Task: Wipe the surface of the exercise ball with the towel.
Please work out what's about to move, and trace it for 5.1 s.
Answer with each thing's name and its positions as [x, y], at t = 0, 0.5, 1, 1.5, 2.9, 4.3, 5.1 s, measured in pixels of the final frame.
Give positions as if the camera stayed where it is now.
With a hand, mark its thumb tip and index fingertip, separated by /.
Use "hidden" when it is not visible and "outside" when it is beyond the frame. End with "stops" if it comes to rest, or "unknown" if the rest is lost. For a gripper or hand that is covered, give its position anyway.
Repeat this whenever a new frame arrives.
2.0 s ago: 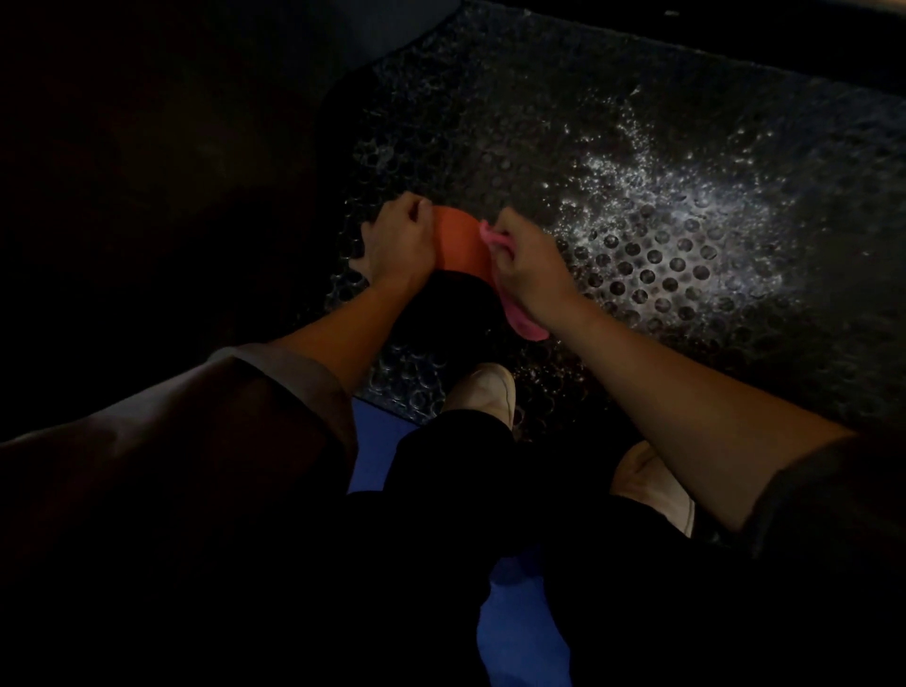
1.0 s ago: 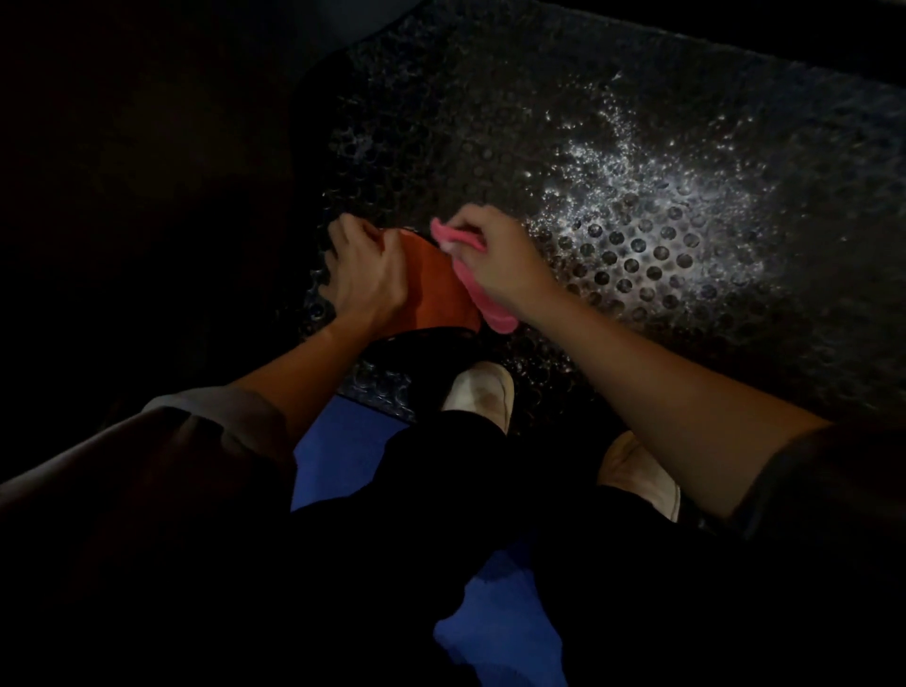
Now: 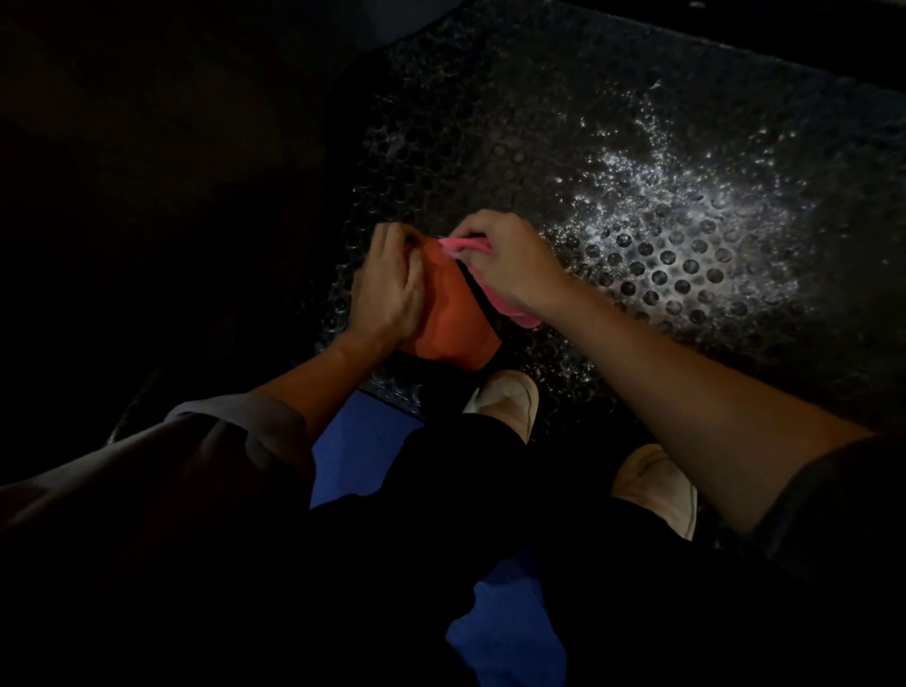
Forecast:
orange and black medicine ball: [436, 303] [444, 310] [439, 303] [446, 299] [421, 308] [418, 308] [405, 309]
pink towel: [490, 283] [516, 286] [489, 284] [523, 285] [491, 284] [482, 267] [508, 315]
left hand: [415, 252]/[415, 250] [436, 258]/[434, 240] [423, 239]/[421, 233] [448, 233]/[439, 229] [412, 251]/[414, 237] [417, 239]/[407, 241] [379, 234]/[383, 243]
right hand: [454, 247]/[448, 246] [484, 245]/[478, 246] [451, 256]/[445, 251] [490, 241]/[486, 242] [468, 251]/[460, 248] [451, 237]/[450, 243] [479, 280]/[475, 276]

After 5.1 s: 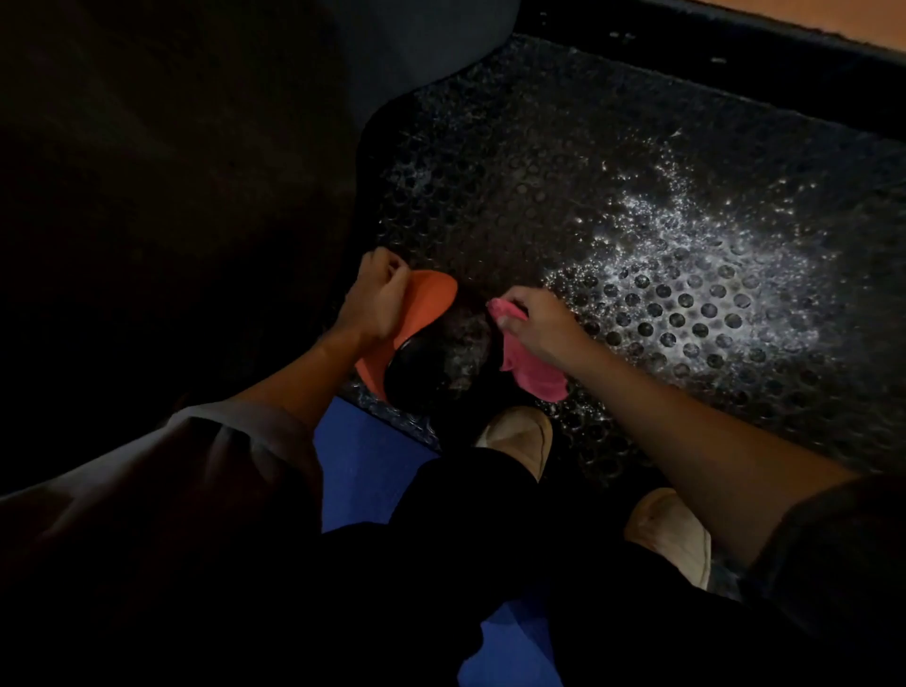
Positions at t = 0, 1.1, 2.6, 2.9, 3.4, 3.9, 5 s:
orange and black medicine ball: [425, 341] [428, 340] [448, 324] [448, 327] [443, 328] [439, 326] [436, 321]
pink towel: [525, 353] [526, 318] [539, 348] [514, 313] [514, 316] [492, 297] [480, 291]
left hand: [404, 269]/[407, 277] [416, 258]/[427, 261] [458, 244]/[455, 242] [461, 255]/[454, 254] [444, 259]/[441, 254] [436, 254]/[434, 253] [426, 249]/[427, 247]
right hand: [498, 317]/[495, 313] [513, 285]/[511, 282] [523, 302]/[522, 308] [499, 281]/[497, 278] [485, 268]/[485, 274] [471, 276]/[470, 275] [472, 293]/[466, 288]

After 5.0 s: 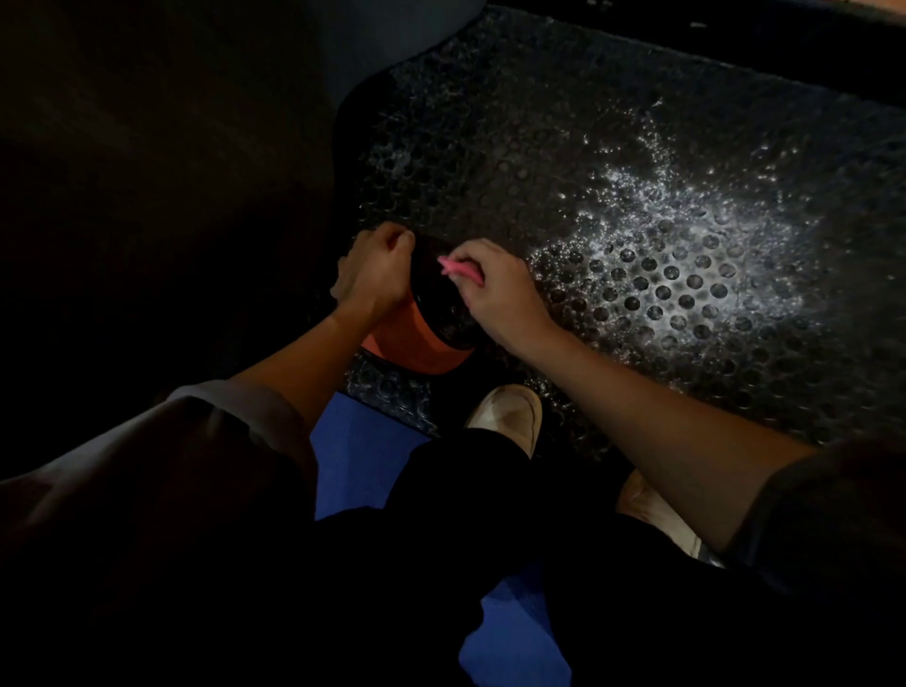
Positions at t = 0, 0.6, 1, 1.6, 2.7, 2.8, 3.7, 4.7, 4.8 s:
orange and black medicine ball: [420, 305] [424, 303] [425, 307] [434, 297] [441, 284] [440, 284] [420, 322] [430, 331] [432, 329]
pink towel: [463, 271] [466, 260] [484, 281] [501, 298] [519, 301] [502, 286] [494, 286] [468, 283] [457, 261]
left hand: [406, 230]/[408, 230] [413, 228]/[414, 227] [413, 232]/[417, 232] [430, 222]/[427, 224] [444, 216]/[437, 212] [441, 214]/[435, 209] [387, 256]/[378, 268] [400, 261]/[412, 264] [397, 264]/[411, 263]
right hand: [454, 273]/[449, 269] [460, 261]/[456, 257] [461, 249]/[453, 245] [485, 280]/[479, 271] [503, 250]/[498, 258] [494, 259]/[488, 260] [464, 248]/[460, 249] [427, 241]/[442, 237] [439, 270]/[449, 250]

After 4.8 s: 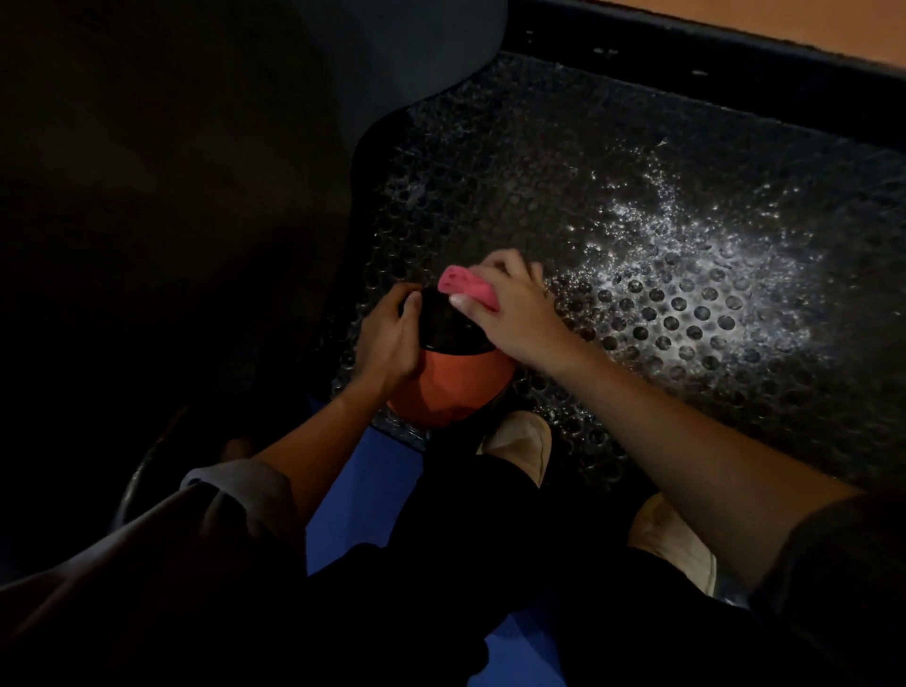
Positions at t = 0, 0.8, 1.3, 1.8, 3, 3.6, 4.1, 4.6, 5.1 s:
orange and black medicine ball: [444, 354] [452, 343] [443, 350] [440, 359] [448, 364] [450, 363] [450, 360] [455, 339] [460, 343]
pink towel: [470, 289] [495, 289] [482, 307] [517, 332] [507, 323] [499, 324] [509, 326] [511, 297] [505, 313]
left hand: [412, 291]/[425, 290] [433, 276]/[445, 280] [421, 288]/[435, 285] [428, 298]/[435, 287] [435, 300]/[417, 298] [445, 303]/[435, 297] [455, 299]/[444, 297] [446, 271]/[445, 269] [471, 278]/[463, 275]
right hand: [454, 298]/[462, 278] [490, 290]/[493, 293] [480, 305]/[490, 312] [500, 292]/[496, 293] [480, 285]/[472, 290] [470, 288]/[460, 288] [480, 288]/[475, 290] [505, 259]/[529, 244] [497, 292]/[504, 276]

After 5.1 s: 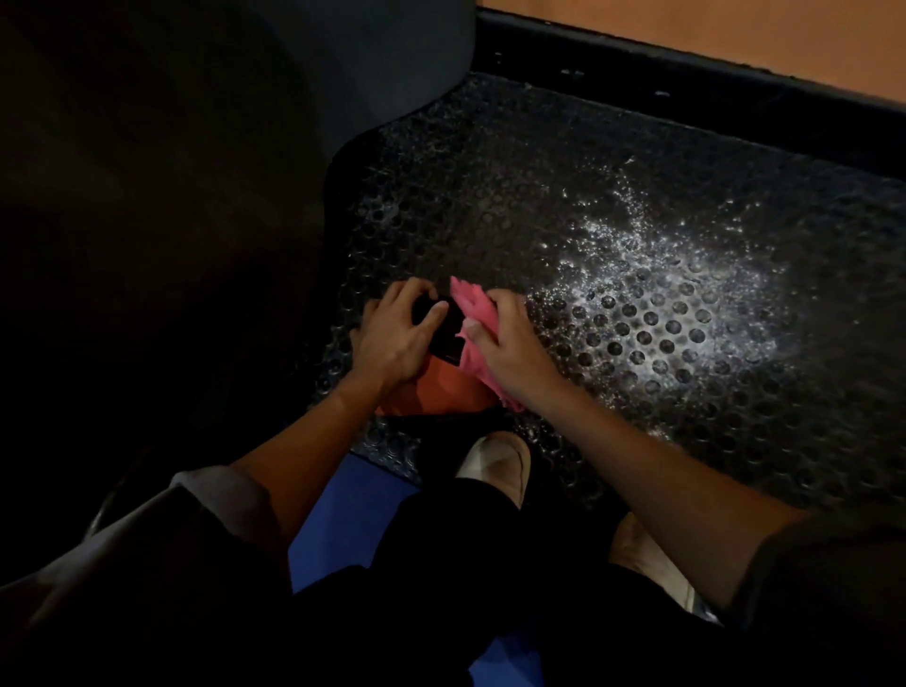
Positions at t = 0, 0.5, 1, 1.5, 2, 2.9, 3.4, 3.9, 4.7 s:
orange and black medicine ball: [435, 368] [437, 368] [438, 351] [445, 349] [449, 350] [466, 331] [565, 324] [606, 317] [620, 310]
pink towel: [478, 337] [522, 378] [534, 408] [482, 324] [515, 334] [545, 340] [607, 292] [672, 293] [672, 276]
left hand: [443, 303]/[436, 300] [449, 300]/[443, 300] [429, 272]/[420, 280] [457, 281]/[464, 276] [461, 286]/[467, 281] [478, 259]/[474, 258] [588, 280]/[582, 262] [625, 259]/[639, 252] [626, 243]/[632, 242]
right hand: [470, 317]/[477, 299] [517, 325]/[510, 328] [511, 360]/[518, 367] [475, 335]/[488, 330] [495, 284]/[500, 299] [544, 345]/[544, 331] [600, 297]/[603, 280] [669, 281]/[671, 264] [658, 277]/[658, 262]

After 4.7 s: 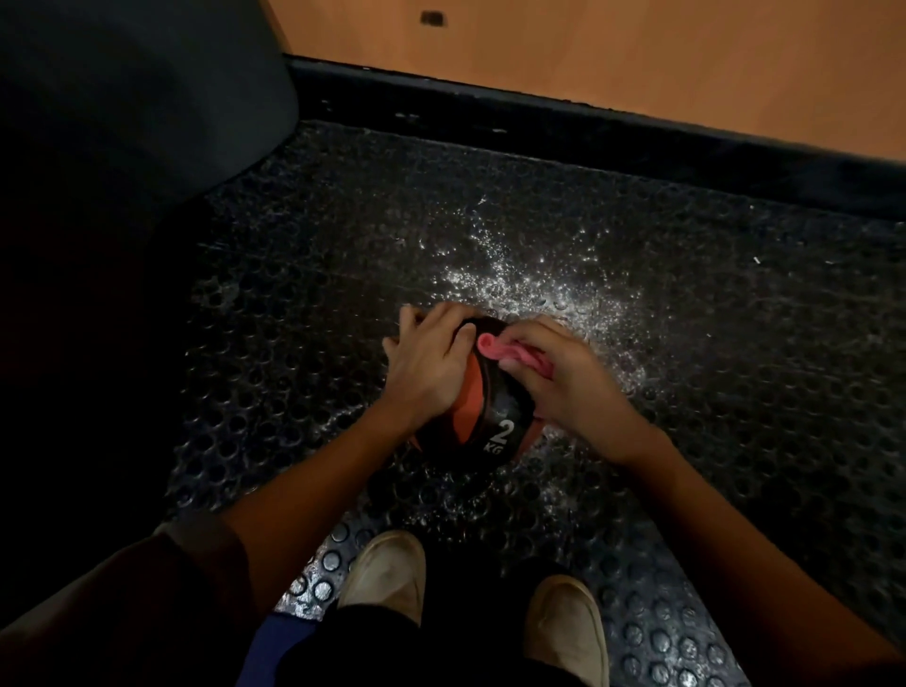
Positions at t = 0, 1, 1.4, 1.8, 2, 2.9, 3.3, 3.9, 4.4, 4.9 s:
orange and black medicine ball: [477, 390] [482, 391] [480, 386] [482, 389] [481, 386] [471, 379] stops
pink towel: [515, 354] [516, 382] [527, 357] [533, 364] [532, 384] [520, 355] [497, 368] [498, 351] [518, 358] [539, 392]
left hand: [468, 319]/[479, 312] [481, 309]/[495, 308] [478, 301]/[483, 302] [488, 311]/[484, 307] [487, 308]/[482, 305] [452, 295]/[459, 302] [453, 296]/[462, 312] [443, 306]/[451, 323] [402, 319]/[387, 328] [470, 312]/[474, 303]
right hand: [501, 359]/[500, 341] [502, 380]/[500, 369] [510, 350]/[514, 345] [521, 358]/[520, 350] [516, 384]/[516, 367] [498, 334]/[518, 313] [490, 386]/[492, 363] [497, 346]/[500, 332] [511, 344]/[524, 337] [548, 351]/[547, 342]

